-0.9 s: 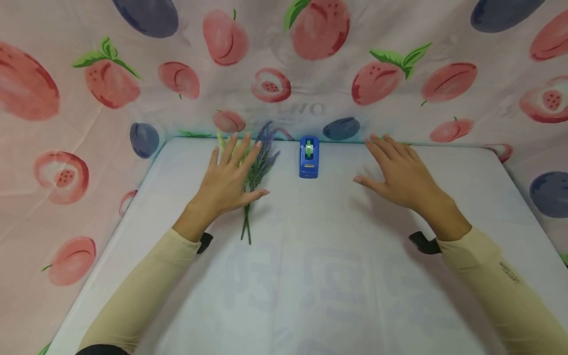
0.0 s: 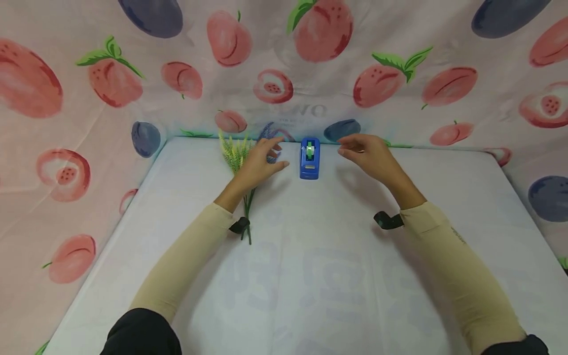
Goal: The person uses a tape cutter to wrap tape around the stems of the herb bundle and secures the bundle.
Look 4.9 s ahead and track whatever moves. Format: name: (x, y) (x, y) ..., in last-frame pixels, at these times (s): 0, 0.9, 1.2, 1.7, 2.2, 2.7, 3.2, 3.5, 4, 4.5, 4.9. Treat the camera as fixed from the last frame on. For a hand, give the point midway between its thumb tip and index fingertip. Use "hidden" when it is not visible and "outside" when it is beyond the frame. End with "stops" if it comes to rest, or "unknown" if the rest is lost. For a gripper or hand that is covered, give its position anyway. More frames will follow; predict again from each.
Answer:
left hand: (289, 150) (309, 149) stops
right hand: (339, 148) (314, 148) (310, 148) (306, 151) (310, 153) (311, 155) (312, 152) (310, 157) (313, 166) (311, 171) (313, 174)

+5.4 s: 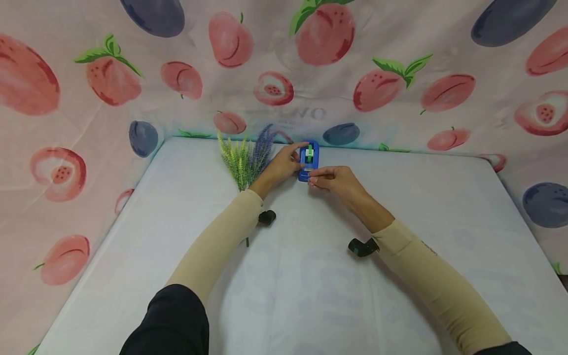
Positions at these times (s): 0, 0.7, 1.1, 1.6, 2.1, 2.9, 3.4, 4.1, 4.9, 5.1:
strip of clear tape: (309, 169) (309, 170) (309, 171) (309, 174) (309, 176) (309, 177) (309, 178) (309, 179) stops
right hand: (313, 178) (314, 179) (311, 182) (312, 186) (311, 189) (310, 194) (310, 197) (309, 200) (308, 206) (308, 208)

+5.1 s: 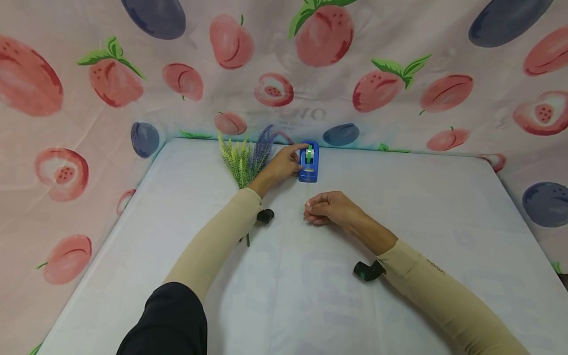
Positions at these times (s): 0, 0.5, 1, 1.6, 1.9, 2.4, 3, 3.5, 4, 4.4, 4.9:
bundle of purple and yellow-green herb sprigs: (247, 174) (247, 174) (247, 174) (247, 174) (247, 174) (247, 174) (250, 178) (250, 177) (257, 177) (274, 170) (308, 168)
left hand: (307, 156) (307, 156) (305, 154) (287, 159) (271, 170) (251, 194) (254, 204) (246, 199) (253, 211) (261, 210) (286, 210)

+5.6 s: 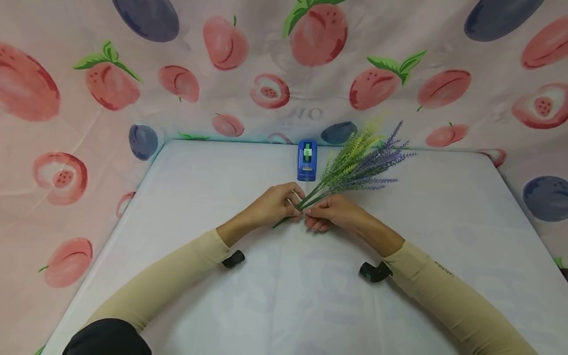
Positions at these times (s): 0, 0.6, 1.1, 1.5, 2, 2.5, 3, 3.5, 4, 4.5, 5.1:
bundle of purple and yellow-green herb sprigs: (340, 177) (356, 198) (356, 198) (359, 196) (362, 197) (364, 197) stops
right hand: (307, 216) (311, 207) (309, 197) (314, 194) (314, 204) (317, 204) (318, 203) (319, 201) (319, 196) stops

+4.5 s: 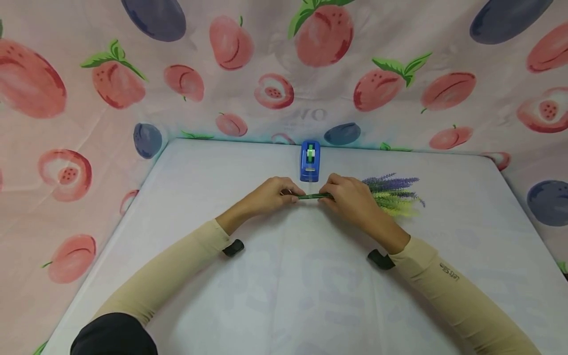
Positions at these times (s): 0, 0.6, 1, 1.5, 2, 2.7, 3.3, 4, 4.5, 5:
left hand: (302, 197) (301, 196) (300, 198) (300, 195) (300, 191) (298, 189) stops
right hand: (322, 198) (323, 195) (320, 195) (321, 195) (320, 194) (320, 189) (321, 189) stops

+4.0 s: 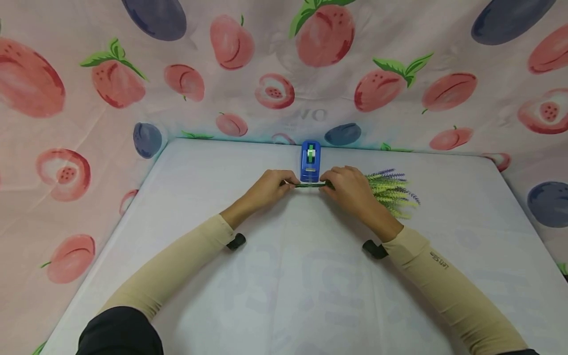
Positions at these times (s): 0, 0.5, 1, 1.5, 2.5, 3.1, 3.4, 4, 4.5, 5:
bundle of purple and yellow-green herb sprigs: (368, 187) (368, 186) (367, 184) (367, 182) (364, 178) stops
right hand: (322, 185) (322, 184) (322, 185) (323, 183) (321, 181) (321, 176) (318, 175) stops

